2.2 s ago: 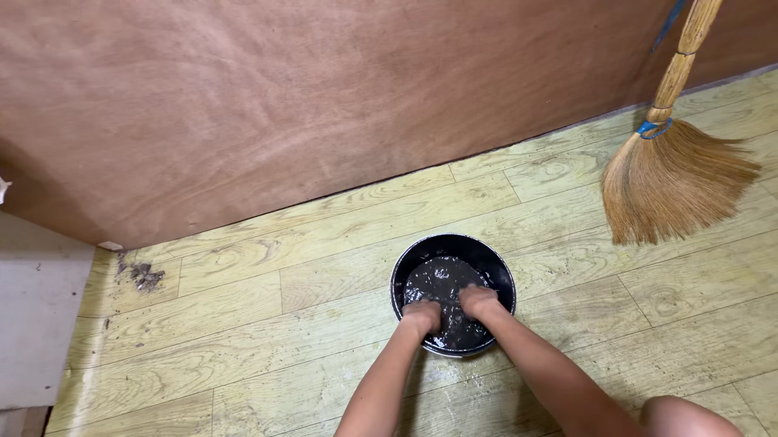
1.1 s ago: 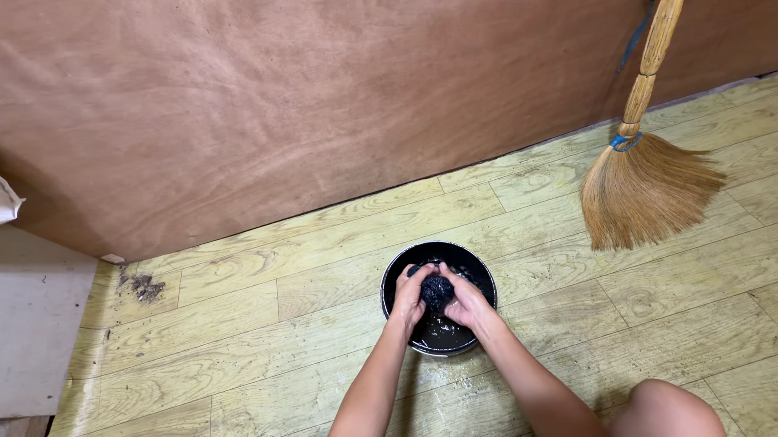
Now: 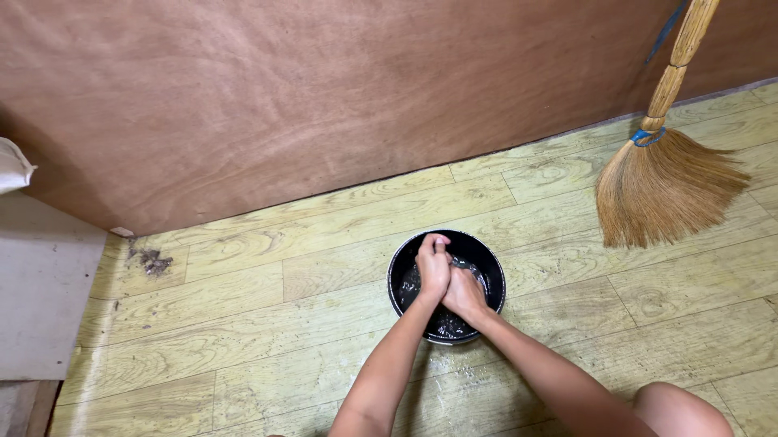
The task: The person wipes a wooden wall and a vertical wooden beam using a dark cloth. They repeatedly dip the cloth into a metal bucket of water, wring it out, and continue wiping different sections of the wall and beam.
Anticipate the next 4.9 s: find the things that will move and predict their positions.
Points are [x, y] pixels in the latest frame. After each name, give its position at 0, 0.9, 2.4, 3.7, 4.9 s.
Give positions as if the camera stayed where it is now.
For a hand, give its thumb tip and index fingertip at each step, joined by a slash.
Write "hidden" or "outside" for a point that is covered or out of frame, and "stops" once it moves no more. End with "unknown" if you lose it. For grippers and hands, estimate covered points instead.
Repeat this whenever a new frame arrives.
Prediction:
dark blue and green cloth: hidden hidden [511, 263] [351, 40] outside
black metal bucket: [446, 286] [446, 286] [538, 292] [593, 133] hidden
left hand: [439, 237]/[447, 242] [428, 240]/[437, 253] [504, 242]/[501, 220] outside outside
right hand: [435, 285]/[443, 284] [433, 295]/[438, 287] [575, 276]/[578, 261] outside outside

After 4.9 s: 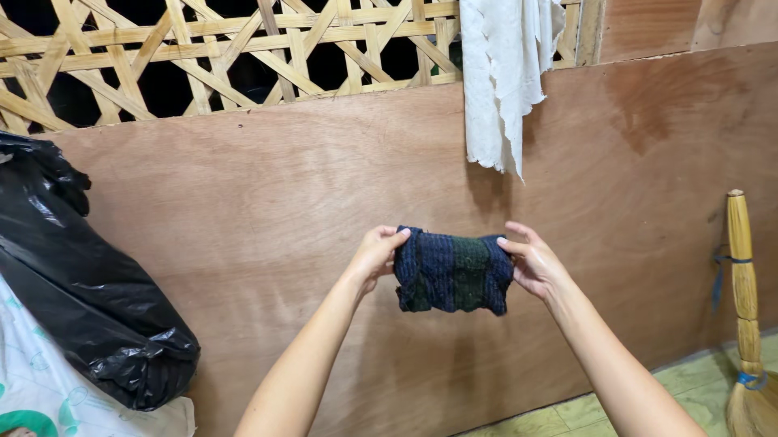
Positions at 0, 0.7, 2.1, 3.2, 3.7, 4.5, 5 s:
dark blue and green cloth: [453, 272] [453, 254] [498, 178] [582, 158] [593, 126] [590, 258] [616, 242]
torn white cloth: [504, 75] [504, 75] [537, 9] [481, 17] [467, 62] stops
left hand: [408, 232]/[406, 235] [401, 232]/[400, 230] [511, 122]/[540, 104] [477, 106]/[496, 79] [511, 136]/[518, 111] [521, 180]/[552, 158] [522, 190]/[552, 166]
right hand: [504, 241]/[505, 226] [482, 224]/[474, 228] [462, 158]/[481, 135] [582, 135]/[605, 133] [594, 105]/[612, 100] [611, 248]/[623, 251] [619, 232]/[626, 231]

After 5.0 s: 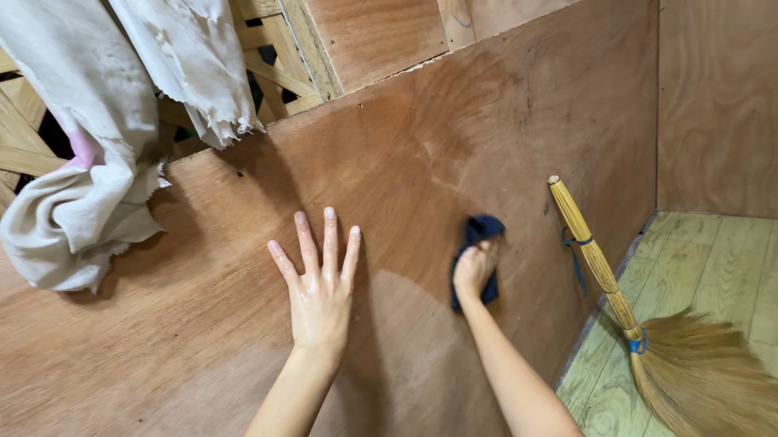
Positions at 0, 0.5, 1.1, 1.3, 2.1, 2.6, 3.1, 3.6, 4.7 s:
dark blue and green cloth: [479, 257] [402, 182] [482, 242] [438, 175] [457, 162] [484, 239] [463, 296] [444, 331] [510, 310]
left hand: [332, 280]/[355, 225] [398, 270]/[404, 226] [407, 282]/[429, 238] [406, 278]/[429, 238] [401, 278]/[422, 236] [403, 274]/[420, 234] [316, 363]/[335, 306] [346, 337]/[361, 279] [495, 354]/[495, 325]
right hand: [476, 245]/[482, 239] [388, 188]/[398, 155] [469, 219]/[479, 212] [428, 172]/[443, 150] [451, 150]/[461, 142] [487, 208]/[503, 207] [462, 272]/[479, 266] [435, 317]/[449, 295] [506, 298]/[498, 305]

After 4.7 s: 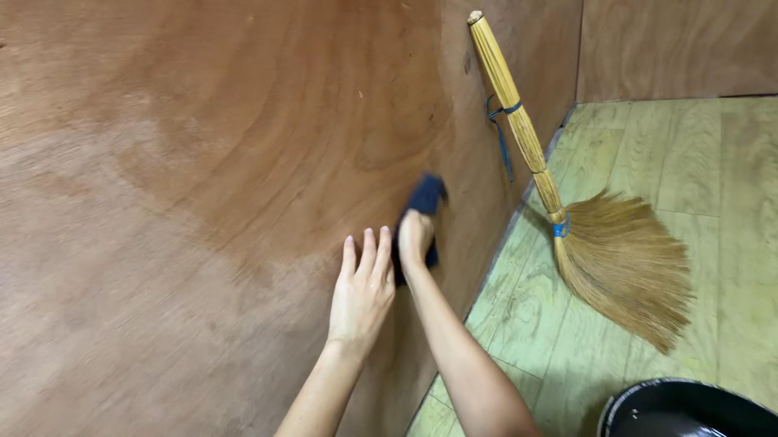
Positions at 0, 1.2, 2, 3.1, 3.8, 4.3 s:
dark blue and green cloth: [421, 226] [467, 268] [446, 227] [440, 180] [449, 230] [454, 293]
left hand: [382, 282]/[383, 246] [417, 261]/[417, 233] [418, 252]/[428, 225] [405, 267]/[418, 224] [421, 361]/[425, 333] [425, 374]/[430, 341]
right hand: [416, 212]/[409, 222] [472, 245]/[474, 245] [441, 210]/[435, 217] [430, 162]/[444, 156] [447, 219]/[447, 218] [458, 268]/[459, 266]

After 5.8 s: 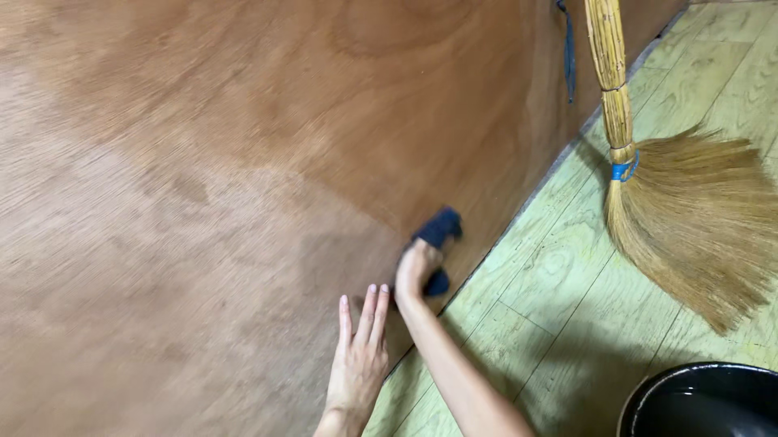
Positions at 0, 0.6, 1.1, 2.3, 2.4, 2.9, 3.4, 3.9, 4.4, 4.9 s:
dark blue and green cloth: [430, 252] [449, 308] [360, 245] [309, 107] [255, 134] outside hidden hidden hidden hidden
left hand: [375, 354]/[368, 329] [363, 377]/[358, 343] [356, 392]/[353, 352] [175, 389]/[169, 335] [111, 382]/[96, 326] outside unknown
right hand: [431, 233]/[444, 234] [455, 288]/[454, 288] [342, 250]/[373, 218] [268, 114]/[293, 50] [223, 160]/[233, 89] outside unknown

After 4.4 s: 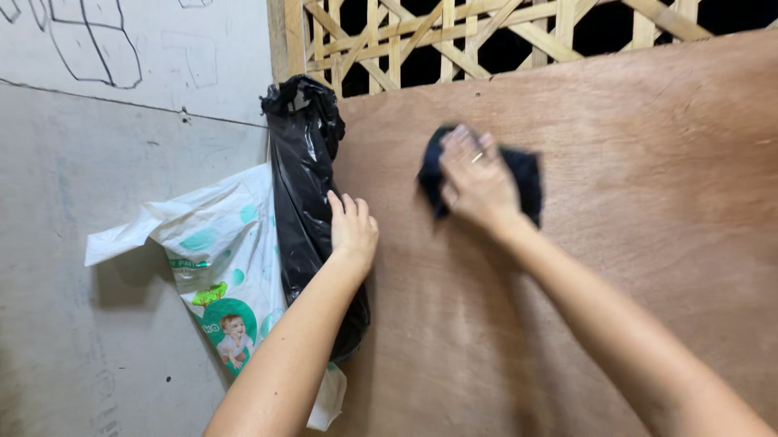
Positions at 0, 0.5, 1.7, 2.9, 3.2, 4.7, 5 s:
dark blue and green cloth: [480, 180] [476, 156] [448, 311] outside outside [592, 205] outside
black plastic bag: [311, 206] [316, 233] [322, 258] [351, 230] stops
left hand: [367, 236]/[366, 214] [345, 254]/[340, 236] [365, 282]/[370, 225] [553, 289]/[550, 216] [538, 277]/[542, 201] [536, 229]/[552, 197] [556, 238]/[595, 194]
right hand: [449, 184]/[449, 156] [440, 161]/[442, 129] [440, 328]/[414, 304] outside outside [581, 204]/[584, 169] outside

